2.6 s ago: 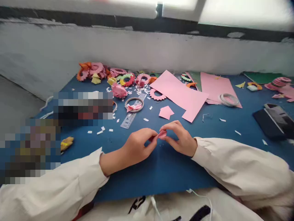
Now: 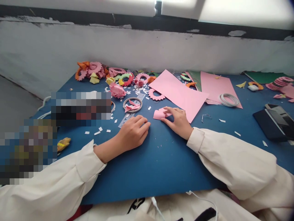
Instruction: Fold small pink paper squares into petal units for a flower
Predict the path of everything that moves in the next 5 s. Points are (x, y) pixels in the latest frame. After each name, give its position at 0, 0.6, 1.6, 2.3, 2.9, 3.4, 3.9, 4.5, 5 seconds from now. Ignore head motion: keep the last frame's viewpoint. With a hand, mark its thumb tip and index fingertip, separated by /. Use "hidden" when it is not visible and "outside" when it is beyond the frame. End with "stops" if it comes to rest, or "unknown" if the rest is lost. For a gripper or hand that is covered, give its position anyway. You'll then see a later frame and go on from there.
small pink paper square: (159, 114) (157, 127) (157, 133) (156, 135) (157, 135) (157, 135) (156, 136) (158, 133) (158, 135)
left hand: (148, 128)/(150, 126) (154, 129)/(156, 129) (157, 134)/(156, 136) (156, 134)/(157, 135) (90, 123)/(91, 113) (78, 128)/(77, 115) (131, 134)/(134, 133) (159, 132)/(159, 138) (160, 134)/(158, 140)
right hand: (162, 118)/(163, 109) (158, 129)/(158, 122) (158, 131)/(158, 132) (157, 133)/(158, 135) (159, 132)/(161, 137) (159, 132)/(161, 138) (158, 132)/(161, 139) (161, 130)/(161, 134) (161, 131)/(160, 135)

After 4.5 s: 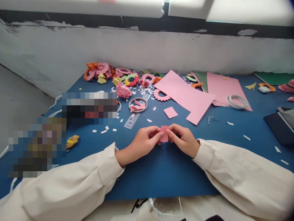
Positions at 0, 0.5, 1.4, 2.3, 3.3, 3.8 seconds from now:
small pink paper square: (164, 134) (164, 137) (164, 140) (164, 141) (165, 143) (166, 140)
left hand: (165, 133)/(165, 139) (165, 135)/(163, 141) (165, 135)/(163, 141) (164, 136)/(163, 142) (164, 138)/(160, 148) (165, 141)/(160, 149)

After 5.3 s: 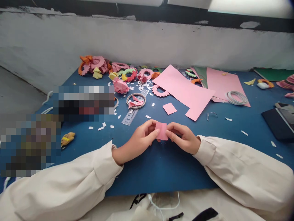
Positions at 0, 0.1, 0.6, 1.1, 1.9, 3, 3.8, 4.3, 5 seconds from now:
left hand: (161, 130)/(163, 129) (163, 130)/(163, 129) (161, 126)/(160, 131) (165, 133)/(167, 134) (162, 133)/(163, 141) (156, 138)/(158, 132) (154, 138)/(159, 131) (155, 137)/(157, 126) (158, 136)/(159, 131)
right hand: (166, 134)/(166, 137) (167, 134)/(167, 137) (167, 137)/(163, 135) (167, 132)/(167, 124) (166, 131)/(166, 133) (162, 142)/(158, 139) (161, 150)/(162, 142) (161, 155)/(160, 147) (161, 151)/(161, 146)

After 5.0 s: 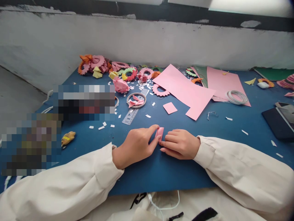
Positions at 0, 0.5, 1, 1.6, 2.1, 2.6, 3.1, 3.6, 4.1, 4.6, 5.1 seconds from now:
small pink paper square: (160, 134) (160, 135) (165, 138) (164, 134) (163, 133) (163, 136) (161, 137) (162, 135) (163, 137) (162, 134) (161, 134)
left hand: (158, 136)/(159, 130) (159, 136)/(161, 134) (160, 139)/(166, 136) (160, 140)/(167, 136) (161, 138)/(164, 133) (154, 136)/(154, 140) (155, 142)/(154, 144) (155, 136)/(159, 135) (162, 142)/(158, 139) (158, 135)/(158, 136) (154, 146)/(161, 137)
right hand: (162, 150)/(162, 145) (162, 149)/(164, 147) (166, 145)/(172, 146) (165, 140)/(162, 130) (164, 138)/(162, 131) (166, 139)/(167, 138) (166, 133)/(164, 128) (167, 144)/(163, 133) (169, 137)/(171, 140) (167, 133)/(170, 136) (165, 138)/(162, 134)

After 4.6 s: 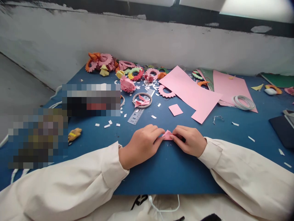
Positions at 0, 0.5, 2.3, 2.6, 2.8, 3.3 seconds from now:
white earphone cable: (176, 209) (176, 209) (176, 209) (176, 209) (184, 220) outside
left hand: (164, 137)/(163, 137) (159, 148)/(166, 138) (162, 149)/(165, 139) stops
right hand: (172, 135)/(175, 139) (171, 140)/(168, 136) unknown

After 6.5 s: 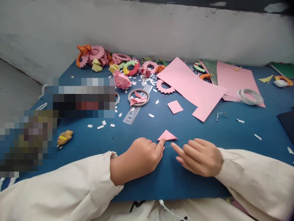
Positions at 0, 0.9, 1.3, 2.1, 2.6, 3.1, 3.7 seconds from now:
small pink paper square: (167, 136) (167, 135) (167, 135) (170, 140) (168, 138) (172, 141) (170, 142)
left hand: (161, 151)/(164, 141) (156, 150)/(161, 141) (163, 142)/(160, 138) (164, 144)/(165, 139) (164, 146)/(169, 142) (163, 150)/(171, 144) (165, 150)/(169, 145)
right hand: (181, 168)/(176, 156) (176, 149)/(172, 141) (179, 146)/(176, 143) (177, 137)/(169, 138) (173, 144)/(175, 137) (179, 139)/(181, 145) (177, 147)/(169, 139)

